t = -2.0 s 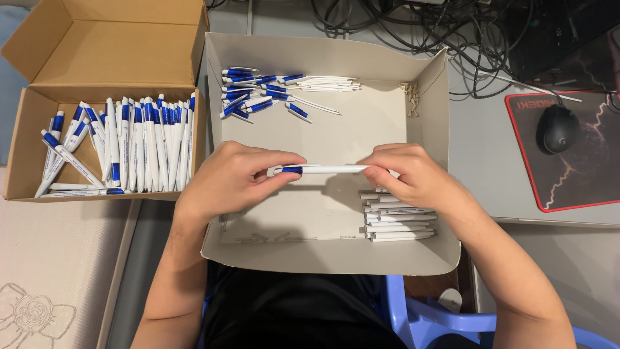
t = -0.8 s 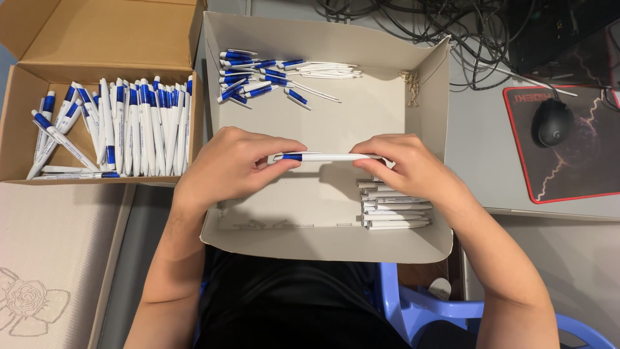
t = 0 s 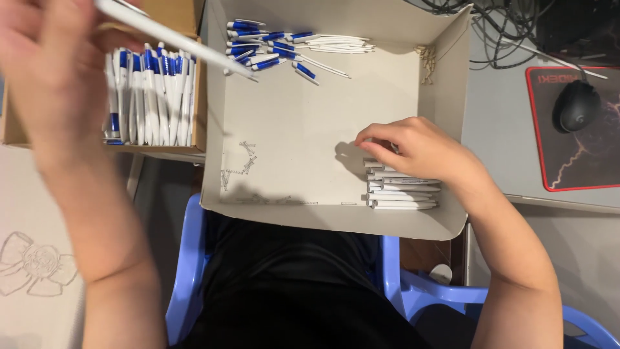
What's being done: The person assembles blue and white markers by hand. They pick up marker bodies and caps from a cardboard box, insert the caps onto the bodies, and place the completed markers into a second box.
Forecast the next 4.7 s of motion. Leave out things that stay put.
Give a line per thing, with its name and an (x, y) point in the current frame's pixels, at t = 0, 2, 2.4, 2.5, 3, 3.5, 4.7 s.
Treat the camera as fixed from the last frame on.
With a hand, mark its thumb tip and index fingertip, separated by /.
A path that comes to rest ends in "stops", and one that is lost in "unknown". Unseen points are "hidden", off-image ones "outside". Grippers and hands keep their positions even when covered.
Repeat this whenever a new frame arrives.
assembled blue and white pen: (160, 31) hidden hidden hidden hidden hidden (164, 89)
left hand: outside (136, 36)/(125, 52) (245, 84)/(243, 70) (259, 88)/(254, 82) (307, 61)/(302, 62) (315, 60)/(311, 59) (242, 143)/(242, 149)
right hand: (365, 146)/(359, 147) (375, 167)/(377, 168) (376, 166)/(380, 169) (375, 167)/(380, 171) (374, 163)/(379, 168) (374, 152)/(373, 156) (364, 135)/(374, 155)

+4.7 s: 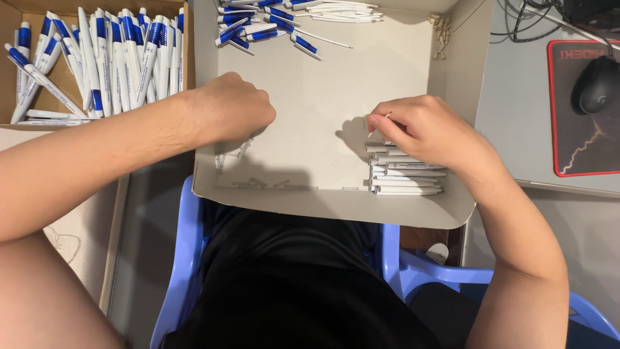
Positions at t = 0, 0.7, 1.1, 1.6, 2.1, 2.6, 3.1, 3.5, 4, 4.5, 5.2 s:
thin white ink refill: (380, 125) (373, 124) (368, 131) (368, 132) (368, 131) (411, 95) (414, 97) (417, 91) (413, 92) (385, 120) (371, 127)
small metal spring: hidden (321, 105) (349, 125) (349, 124) (350, 126) (385, 85) (390, 89) (394, 80) (389, 83) (362, 118) hidden
white pen barrel: hidden hidden hidden hidden hidden hidden (391, 150) (390, 143) (342, 95) (336, 121) (336, 127)
left hand: (239, 121)/(239, 128) (320, 108)/(313, 105) (341, 125)/(332, 124) (340, 124)/(331, 121) (345, 128)/(336, 124) (365, 111)/(356, 81) (361, 151)/(357, 138) (362, 130)/(366, 133) (343, 104)/(353, 98) (338, 128)/(339, 121) (340, 133)/(338, 128)
right hand: (371, 114)/(381, 137) (370, 132)/(400, 141) (371, 137)/(384, 144) (372, 136)/(382, 144) (371, 135)/(382, 142) (396, 92)/(399, 94) (404, 96)/(415, 100) (405, 88)/(415, 92) (401, 91)/(412, 94) (379, 122)/(377, 120) (377, 125)/(357, 116)

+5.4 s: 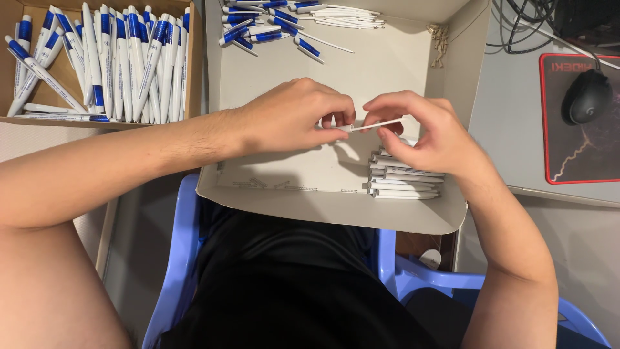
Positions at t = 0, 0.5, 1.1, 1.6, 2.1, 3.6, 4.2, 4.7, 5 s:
white pen barrel: (339, 129) (346, 128) (351, 134) (353, 141) (353, 139) (350, 121) (352, 126) stops
blue pen cap with white clip: (309, 47) (309, 47) (309, 47) (309, 47) (305, 60) (351, 155) (348, 152) (344, 154) (344, 155)
left hand: (344, 135)/(343, 131) (346, 134)/(344, 124) (344, 143)/(342, 138) (277, 48)/(287, 45) (287, 52)/(291, 55) (345, 152)/(349, 151) (340, 147)/(343, 150) (338, 152)/(344, 153) (336, 154)/(343, 154)
right hand: (380, 129)/(367, 108) (368, 135)/(360, 127) (355, 146)/(363, 147) (353, 149)/(342, 142) (354, 147)/(341, 140) (429, 66)/(434, 73) (459, 66)/(452, 70) (457, 66)/(455, 65) (455, 64)/(455, 65)

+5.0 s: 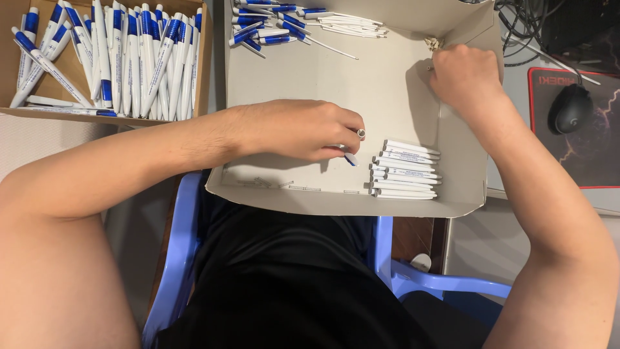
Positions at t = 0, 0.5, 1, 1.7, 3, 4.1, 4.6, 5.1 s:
white pen barrel: (358, 134) (356, 125) (348, 124) (328, 118) (344, 129) (335, 137) stops
blue pen cap with white clip: (349, 157) (347, 151) (340, 149) (323, 145) (336, 154) (330, 89) (341, 55) (340, 91)
small beige plastic click piece: hidden (407, 74) (370, 106) (363, 112) (348, 127) hidden hidden (349, 126)
left hand: (342, 156)/(348, 156) (339, 149)/(345, 146) (331, 147)/(335, 145) (313, 142)/(319, 141) (324, 151)/(328, 150) (323, 92)/(333, 91) (324, 63)/(332, 56) (322, 92)/(328, 92)
right hand: (450, 74)/(450, 75) (408, 79)/(412, 74) (376, 109)/(373, 103) (371, 112)/(363, 114) (360, 122)/(356, 130) (353, 127)/(345, 118) (353, 129)/(342, 121) (352, 135)/(343, 124)

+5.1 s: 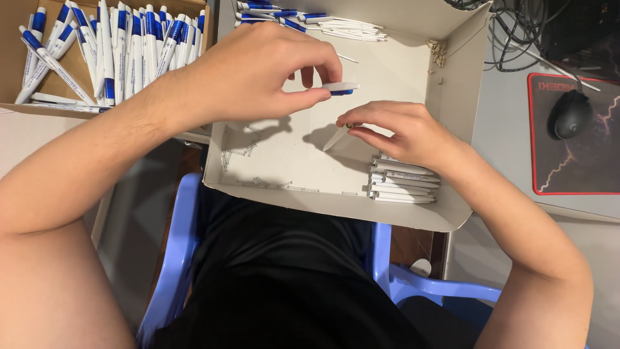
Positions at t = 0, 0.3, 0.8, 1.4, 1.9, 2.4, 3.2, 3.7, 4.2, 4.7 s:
white pen barrel: (336, 139) (337, 139) (337, 141) (335, 143) (333, 145) (332, 143) (347, 120) (358, 102) (366, 92) (370, 98)
blue pen cap with white clip: (339, 88) (343, 102) (354, 122) (351, 130) hidden hidden hidden (333, 76) (321, 86) (326, 92)
left hand: (322, 91)/(328, 91) (326, 101)/(333, 97) (347, 121)/(347, 120) (324, 128)/(337, 123) (327, 128)/(332, 128) (326, 127)/(332, 128) (322, 125)/(325, 131) (344, 88)/(341, 88) (328, 96)/(320, 95) (329, 102)/(327, 96)
right hand: (352, 135)/(343, 124) (351, 135)/(341, 126) (350, 142)/(347, 134) (347, 146)/(341, 136) (348, 149)/(340, 143) (346, 145)/(341, 144) (344, 148)/(343, 148) (355, 120)/(347, 114) (377, 96)/(371, 99) (376, 97)/(369, 95)

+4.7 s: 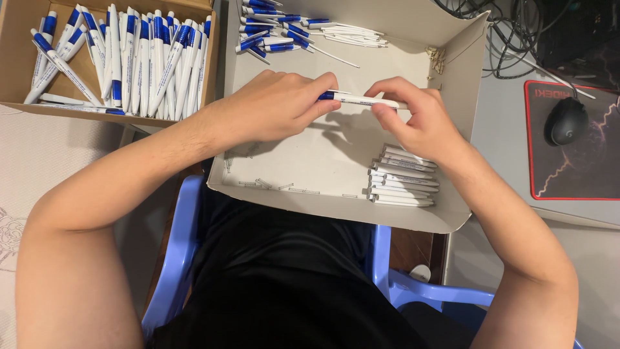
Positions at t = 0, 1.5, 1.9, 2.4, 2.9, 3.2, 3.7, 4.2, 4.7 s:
white pen barrel: (370, 101) (367, 114) (367, 116) (367, 120) (370, 120) (376, 119) (370, 138) (374, 129) (374, 131)
blue pen cap with white clip: (327, 95) (329, 106) (329, 107) (334, 108) (331, 112) (339, 107) (324, 129) (323, 120) (323, 121)
left hand: (330, 104)/(328, 100) (336, 112)/(327, 113) (336, 115)/(330, 114) (334, 114)/(333, 117) (335, 119)/(330, 117) (340, 113)/(330, 113) (334, 144)/(320, 134) (336, 127)/(320, 125) (337, 127)/(315, 127)
right hand: (376, 100)/(369, 98) (369, 107)/(362, 120) (366, 112)/(360, 120) (364, 116)/(357, 121) (364, 119)/(360, 121) (378, 119)/(374, 124) (382, 139)/(386, 149) (382, 127)/(385, 140) (384, 130)/(393, 149)

